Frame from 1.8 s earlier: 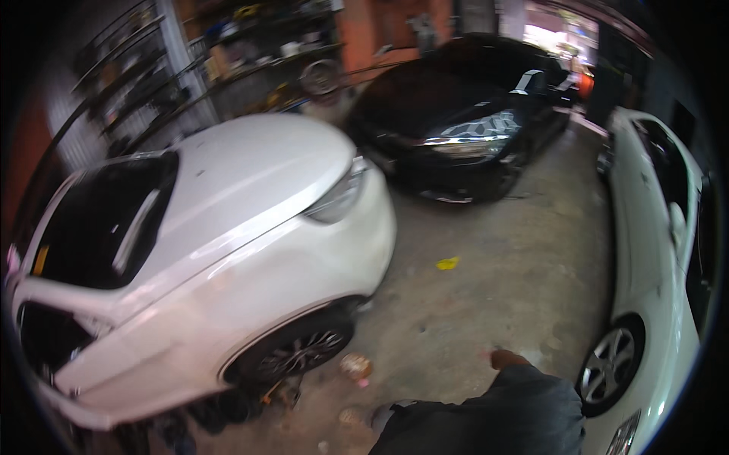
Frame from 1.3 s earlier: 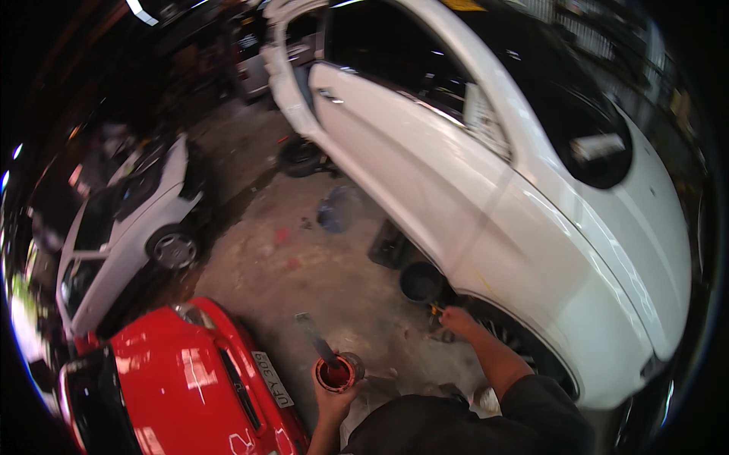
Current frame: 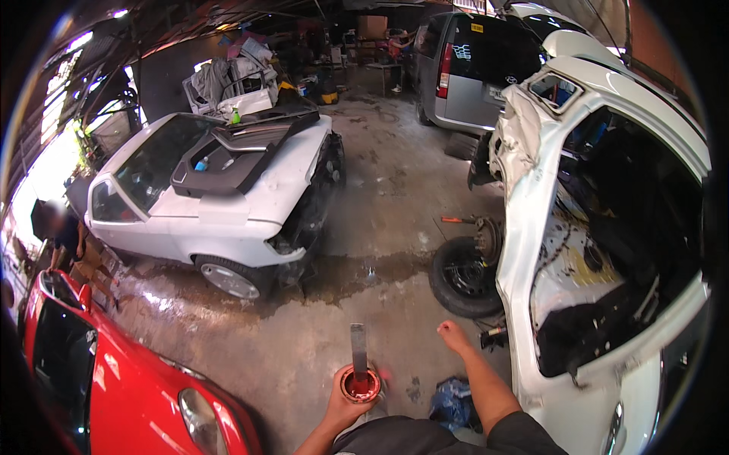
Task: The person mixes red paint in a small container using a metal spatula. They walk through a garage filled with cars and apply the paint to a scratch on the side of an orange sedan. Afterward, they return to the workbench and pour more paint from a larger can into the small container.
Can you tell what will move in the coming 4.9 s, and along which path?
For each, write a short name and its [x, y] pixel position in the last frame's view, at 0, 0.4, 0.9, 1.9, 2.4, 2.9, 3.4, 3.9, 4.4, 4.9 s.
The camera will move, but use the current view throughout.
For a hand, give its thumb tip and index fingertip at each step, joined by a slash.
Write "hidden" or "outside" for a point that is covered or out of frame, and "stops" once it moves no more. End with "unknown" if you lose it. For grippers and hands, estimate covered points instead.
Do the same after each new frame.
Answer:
small container of red paint: [360, 384] [373, 227] [386, 145] [375, 84] [374, 81] [371, 68] [367, 66] [358, 65] stops
metal spatula: [359, 350] [381, 206] [386, 136] [374, 81] [374, 79] [372, 62] [369, 62] [359, 59] stops
left hand: [384, 401]/[358, 366] [383, 239]/[373, 219] [395, 148]/[384, 142] [382, 85]/[376, 83] [378, 81]/[373, 80] [373, 69]/[370, 68] [369, 66]/[365, 66] [360, 65]/[357, 65] stops
right hand: [440, 335]/[442, 335] [456, 360]/[458, 363] [446, 233]/[449, 239] [427, 152]/[429, 154] [393, 92]/[394, 94] [373, 60]/[373, 61] [370, 57]/[370, 58] [360, 56]/[360, 57] stops

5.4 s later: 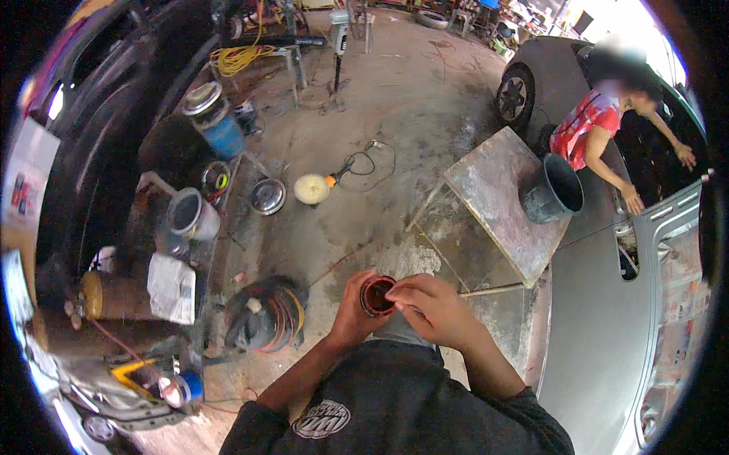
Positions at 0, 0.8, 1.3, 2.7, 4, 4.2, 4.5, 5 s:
small container of red paint: [379, 296] [400, 88] [430, 43] [487, 17] [519, 17] [525, 19] [532, 22] [544, 25]
metal spatula: [393, 298] [416, 59] [436, 25] hidden hidden hidden hidden [547, 19]
left hand: [390, 313]/[371, 272] [404, 98]/[398, 75] [433, 51]/[432, 37] [487, 20]/[488, 15] [520, 19]/[521, 16] [525, 21]/[526, 18] [532, 23]/[533, 21] [543, 26]/[545, 24]
right hand: [402, 308]/[393, 297] [418, 65]/[415, 56] [441, 29]/[440, 24] [493, 6]/[493, 4] [524, 11]/[524, 10] [529, 13]/[529, 12] [536, 15]/[536, 14] [546, 19]/[547, 19]

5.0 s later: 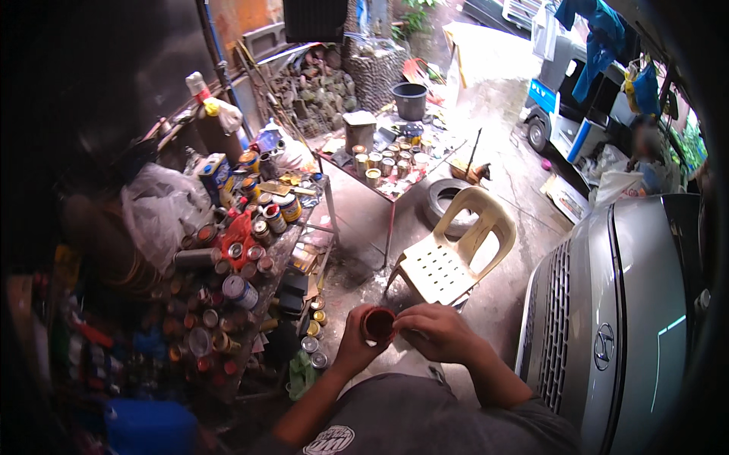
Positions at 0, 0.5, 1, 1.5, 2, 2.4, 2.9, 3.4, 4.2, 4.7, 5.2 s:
small container of red paint: [379, 325] [392, 194] [406, 157] [412, 154] [416, 147] [400, 136] [385, 139] [390, 131] [421, 146] [423, 156] [434, 155]
metal spatula: [395, 324] [398, 169] [423, 157] [431, 142] [431, 132] [411, 121] [390, 123] [404, 110] [447, 147] [450, 154] [461, 143]
left hand: [391, 340]/[372, 307] [397, 208]/[385, 174] [410, 165]/[401, 146] [412, 161]/[413, 147] [413, 151]/[418, 146] [400, 140]/[403, 135] [387, 143]/[387, 137] [393, 135]/[391, 129] [419, 149]/[426, 144] [420, 159]/[428, 154] [427, 158]/[440, 152]
right hand: [402, 339]/[398, 329] [406, 181]/[404, 167] [432, 153]/[433, 155] [443, 137]/[442, 139] [439, 125]/[438, 129] [416, 112]/[415, 117] [391, 111]/[392, 116] [409, 102]/[411, 106] [464, 136]/[463, 139] [468, 146]/[467, 148] [480, 138]/[479, 139]

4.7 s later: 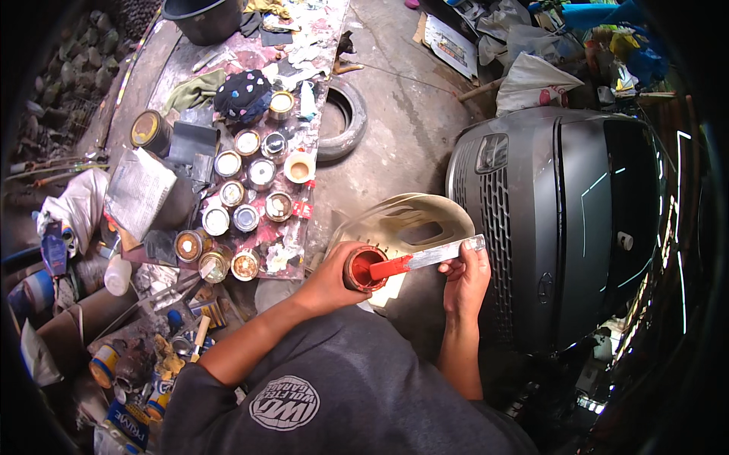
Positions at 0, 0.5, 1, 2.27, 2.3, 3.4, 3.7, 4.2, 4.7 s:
small container of red paint: [366, 268] [414, 271] [485, 282] [455, 287] [452, 288] [319, 453] [287, 451] [257, 427] [254, 429]
metal spatula: [427, 257] [477, 256] [528, 284] [498, 273] [495, 274] outside [261, 444] hidden hidden
left hand: [371, 294]/[367, 247] [391, 296]/[399, 247] [455, 301]/[470, 261] [431, 303]/[438, 257] [430, 303]/[435, 256] [326, 404]/[294, 422] [290, 412]/[268, 431] [253, 395]/[249, 412] [251, 400]/[255, 420]
right hand: [468, 242]/[463, 239] [503, 245]/[497, 240] [554, 283]/[549, 282] [516, 251]/[513, 252] [513, 250]/[510, 250] [299, 432]/[285, 425] [307, 409]/[299, 405] [296, 393]/[287, 388] [188, 311]/[186, 305]

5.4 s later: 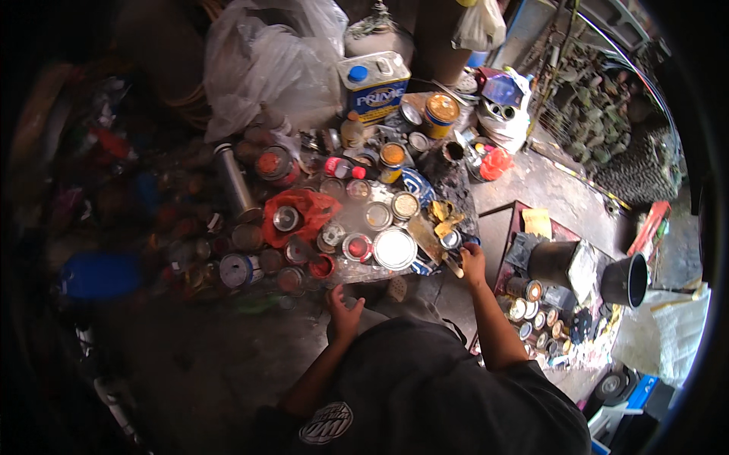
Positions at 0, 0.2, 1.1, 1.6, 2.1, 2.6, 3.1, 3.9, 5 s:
blue screw cap: [359, 74] [359, 74] hidden hidden hidden hidden [356, 70] [390, 247] [392, 247]
left hand: [362, 301]/[340, 286] [362, 297]/[342, 280] [350, 326]/[332, 315] [340, 322]/[326, 312] [321, 328]/[312, 315] [329, 288]/[318, 275] [334, 235]/[337, 222] [364, 286]/[346, 267] [356, 292]/[350, 280]
right hand: [461, 248]/[462, 245] [456, 241]/[457, 239] [345, 72]/[358, 70] [355, 79]/[364, 67] [369, 78]/[382, 72] [356, 78]/[366, 66] [361, 74]/[356, 59] [399, 258]/[394, 240] [455, 251]/[456, 247]

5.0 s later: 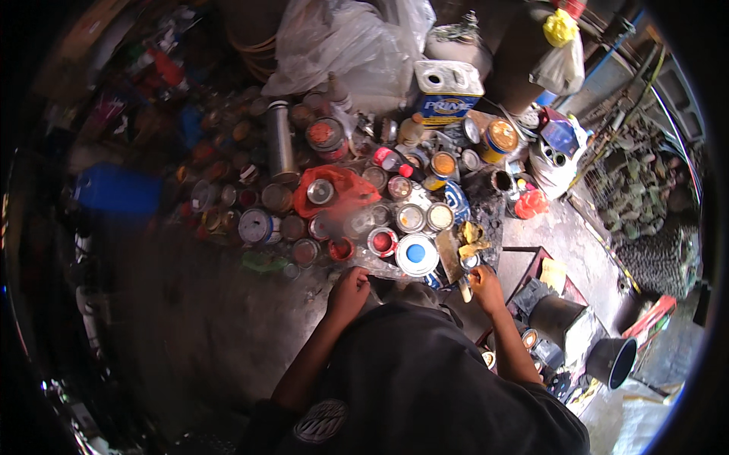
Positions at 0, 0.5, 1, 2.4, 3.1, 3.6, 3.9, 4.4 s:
small paint tin with orange-stained lid: [322, 132] [322, 132] [322, 132] [328, 128] [330, 246] [304, 242] [289, 254] [291, 252]
left hand: [367, 284]/[364, 271] [363, 226]/[370, 207] [367, 226]/[375, 210] [332, 139]/[334, 119] [332, 264]/[327, 252] [309, 259]/[297, 253] [295, 271]/[283, 266] [296, 269]/[285, 263]
right hand: [472, 277]/[474, 273] [469, 282]/[471, 276] [468, 286]/[471, 277] [440, 340]/[450, 331] [401, 337]/[409, 330] [348, 273]/[354, 256] [329, 221]/[327, 208] [367, 233]/[372, 231]

